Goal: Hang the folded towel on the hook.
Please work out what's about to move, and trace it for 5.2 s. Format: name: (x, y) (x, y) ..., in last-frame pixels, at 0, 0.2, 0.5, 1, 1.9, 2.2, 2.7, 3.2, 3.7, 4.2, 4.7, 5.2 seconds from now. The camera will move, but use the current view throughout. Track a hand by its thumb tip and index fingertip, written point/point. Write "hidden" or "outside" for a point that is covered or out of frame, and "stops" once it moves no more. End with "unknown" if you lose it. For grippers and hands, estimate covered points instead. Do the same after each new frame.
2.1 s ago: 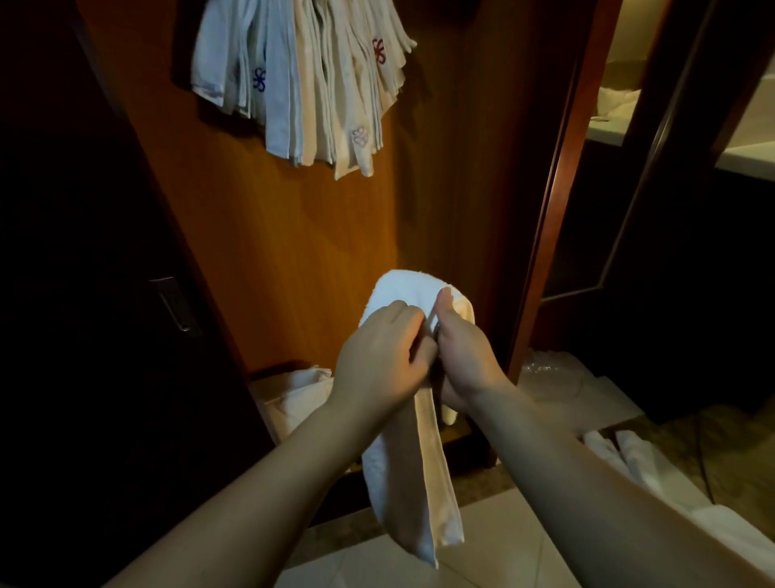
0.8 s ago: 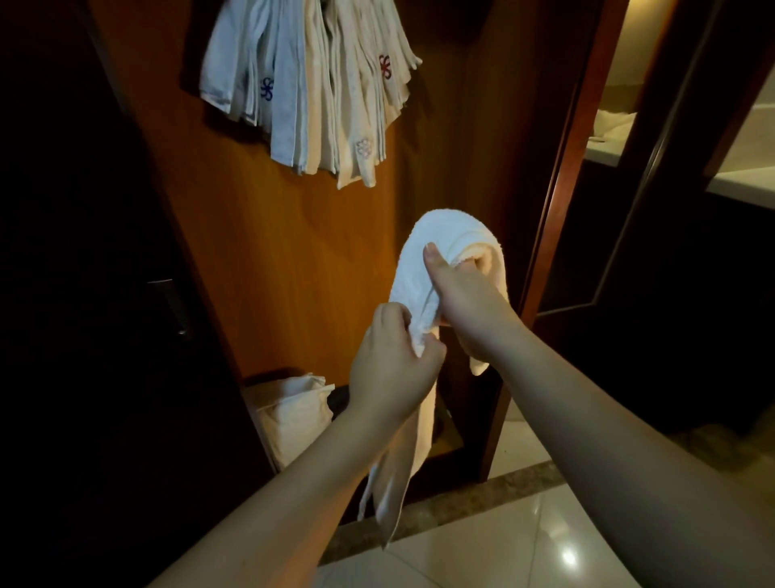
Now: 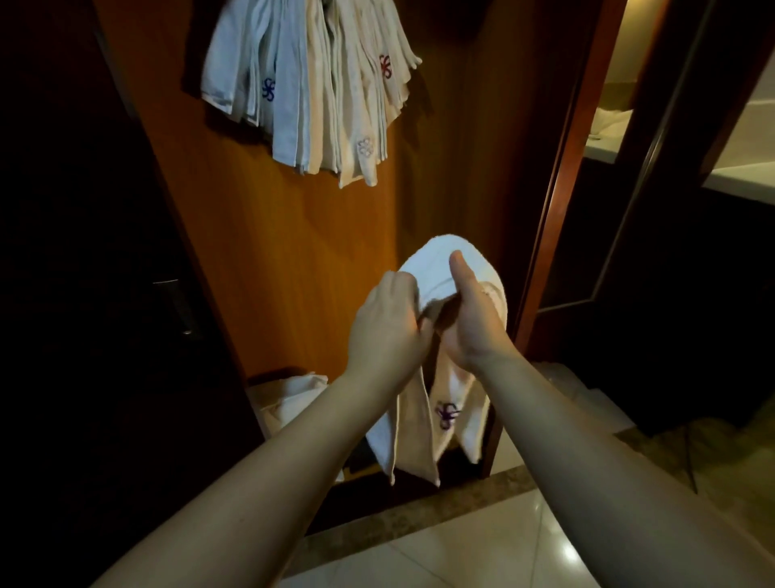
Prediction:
white towel with purple flower: (436, 261) (436, 254) (421, 253) (423, 230) (379, 232) (378, 259) (376, 283) (378, 269) (388, 268) (324, 136) (264, 23) outside
left hand: (430, 303)/(418, 293) (375, 312)/(377, 307) (367, 280)/(366, 282) (347, 299)/(341, 293) (227, 231)/(227, 223) (256, 307)/(262, 294) (244, 315)/(235, 304) (215, 318)/(209, 309) (272, 375)/(269, 352) (303, 267)/(323, 278) (270, 89)/(317, 108) (250, 23)/(264, 30)
right hand: (443, 247)/(424, 258) (455, 235)/(456, 243) (428, 249)/(443, 250) (455, 204)/(437, 228) (486, 213)/(487, 213) (472, 226)/(468, 224) (491, 237)/(479, 239) (464, 250)/(475, 248) (469, 225)/(444, 222) (357, 138)/(360, 148) (302, 21)/(289, 41) outside/(340, 18)

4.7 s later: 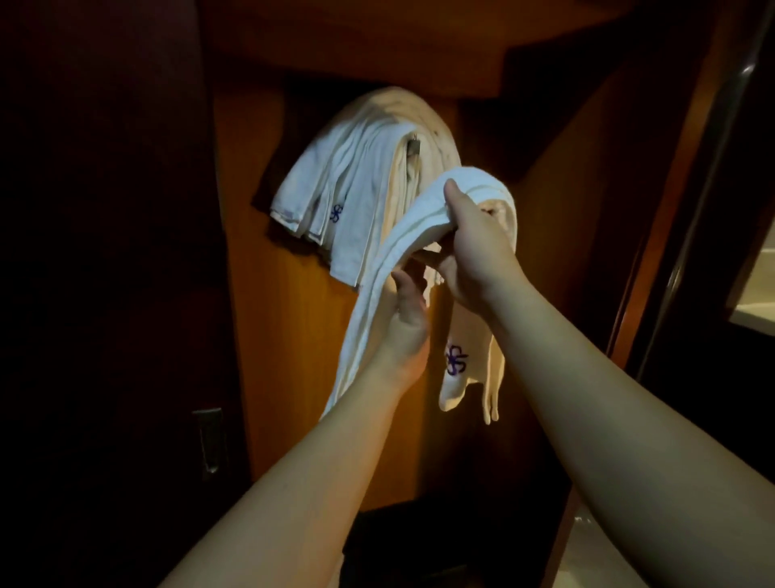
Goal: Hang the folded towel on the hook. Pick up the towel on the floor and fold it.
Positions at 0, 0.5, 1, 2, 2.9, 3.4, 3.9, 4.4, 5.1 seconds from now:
white towel with purple flower: (436, 206) (419, 170) (421, 101) (413, 122) (410, 122) (409, 135) hidden hidden hidden
left hand: (420, 259)/(424, 257) (371, 180)/(377, 184) (385, 82)/(382, 117) (373, 136)/(387, 144) (334, 234)/(338, 253) (426, 306)/(418, 311) (581, 477)/(567, 470) outside outside
right hand: (441, 191)/(423, 206) (477, 160)/(458, 184) (469, 77)/(447, 118) (437, 138)/(421, 153) (448, 209)/(447, 219) (479, 321)/(481, 312) (633, 538)/(635, 517) outside outside

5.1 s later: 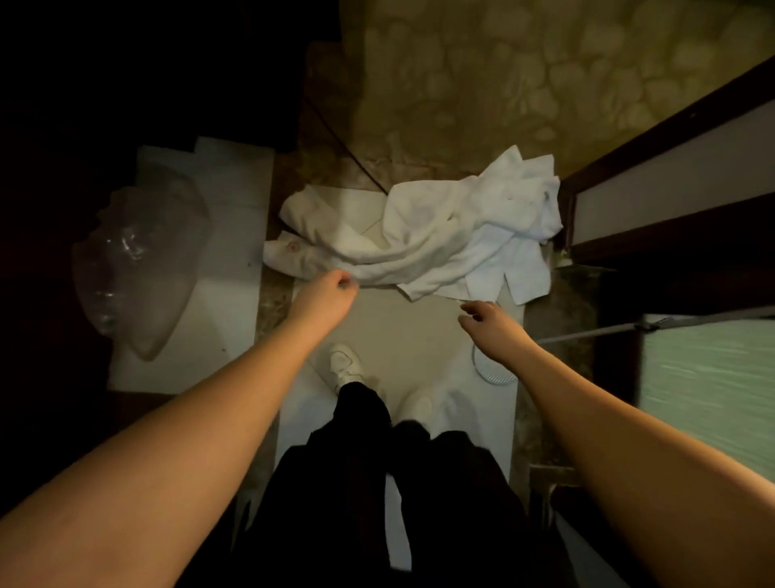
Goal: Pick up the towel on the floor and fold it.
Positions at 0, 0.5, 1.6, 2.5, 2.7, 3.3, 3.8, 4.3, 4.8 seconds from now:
white towel with red flower: (387, 257) (387, 257) (420, 221) (411, 73) (424, 40) hidden hidden hidden hidden
left hand: (352, 281)/(351, 280) (402, 247)/(399, 251) (420, 223)/(421, 217) (309, 50)/(323, 58) (230, 10)/(253, 20) unknown
right hand: (461, 314)/(463, 305) (464, 260)/(464, 260) (436, 205)/(430, 217) (523, 38)/(556, 66) outside unknown

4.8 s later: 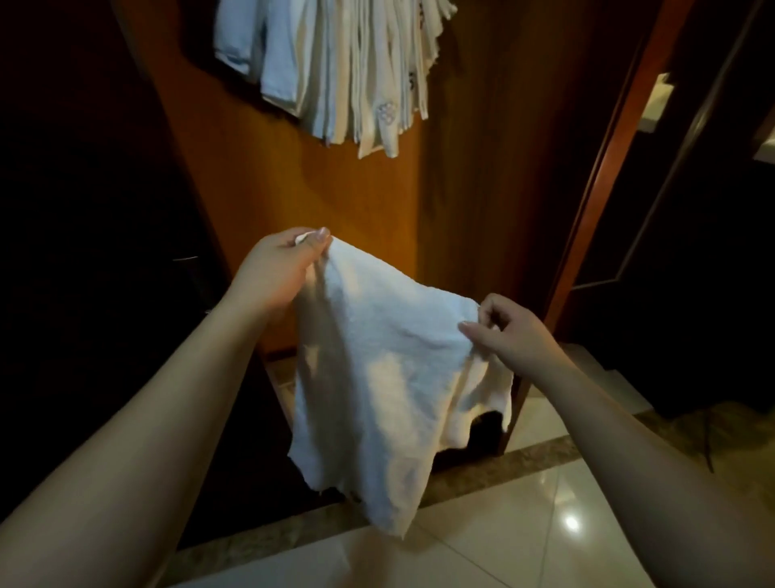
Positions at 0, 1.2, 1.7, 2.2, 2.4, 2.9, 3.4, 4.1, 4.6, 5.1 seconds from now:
white towel with red flower: (381, 376) (422, 438) (462, 474) (432, 432) (428, 430) (378, 447) (338, 420) (337, 439) (327, 419) (357, 389)
left hand: (334, 222)/(337, 235) (364, 300)/(372, 311) (415, 328)/(427, 328) (410, 309)/(426, 309) (419, 319)/(418, 303) (342, 308)/(354, 307) (298, 309)/(308, 306) (274, 309)/(284, 305) (265, 310)/(274, 305) (263, 292)/(271, 289)
right hand: (463, 326)/(484, 331) (458, 346)/(436, 358) (436, 326)/(437, 327) (424, 297)/(426, 298) (412, 291)/(416, 296) (439, 352)/(447, 353) (380, 378)/(373, 348) (370, 384)/(368, 365) (434, 330)/(436, 331) (431, 307)/(425, 293)

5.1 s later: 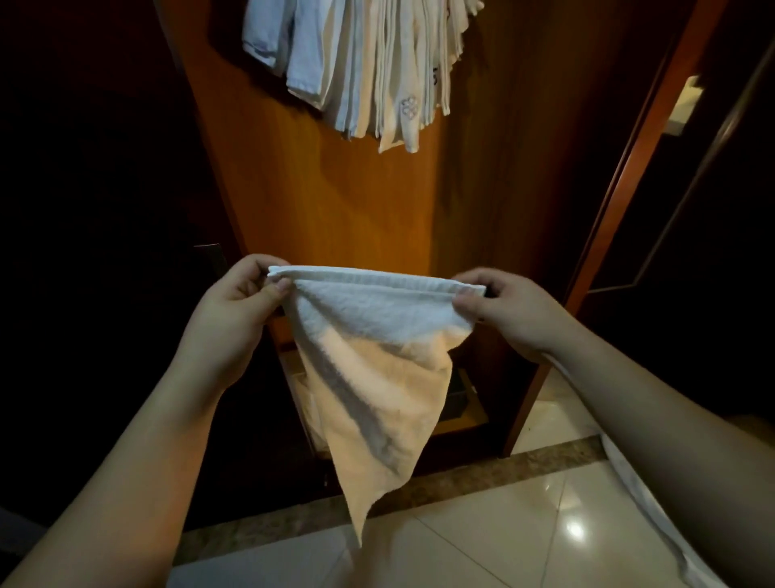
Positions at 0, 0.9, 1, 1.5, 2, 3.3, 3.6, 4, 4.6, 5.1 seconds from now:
white towel with red flower: (375, 376) (402, 403) (403, 392) (405, 403) (411, 420) (432, 419) (438, 427) (465, 396) (432, 358) (432, 315)
left hand: (289, 277)/(297, 274) (337, 309)/(334, 303) (336, 300)/(327, 292) (339, 339)/(353, 344) (397, 389)/(404, 368) (386, 325)/(447, 346) (402, 322)/(391, 313) (462, 396)/(454, 383) (403, 239)/(408, 245) (413, 197)/(388, 201)
right hand: (450, 300)/(445, 286) (491, 315)/(456, 311) (499, 301)/(460, 297) (461, 326)/(447, 331) (418, 393)/(401, 376) (434, 382)/(439, 338) (469, 334)/(440, 337) (509, 233)/(457, 248) (467, 316)/(428, 325) (435, 375)/(430, 355)

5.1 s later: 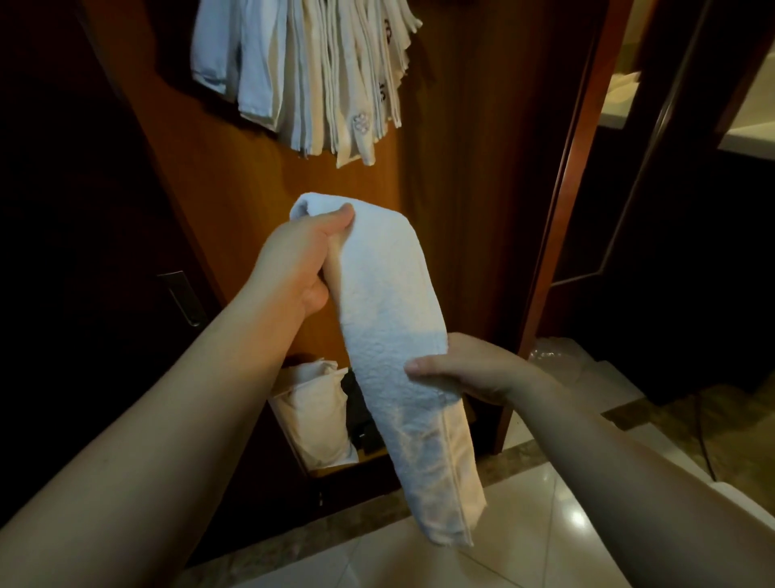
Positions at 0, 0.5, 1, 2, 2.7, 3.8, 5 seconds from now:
white towel with red flower: (390, 321) (422, 325) (429, 335) (424, 268) (421, 254) (450, 212) (400, 238)
left hand: (360, 210)/(339, 216) (368, 236)/(409, 272) (413, 284)/(423, 286) (452, 305)/(449, 316) (389, 275)/(387, 277) (386, 328)/(385, 310) (247, 273)/(250, 262)
right hand: (396, 378)/(393, 360) (459, 259)/(427, 254) (471, 264)/(427, 279) (455, 226)/(428, 245) (426, 227)/(424, 252) (469, 182)/(470, 189) (524, 165)/(509, 174)

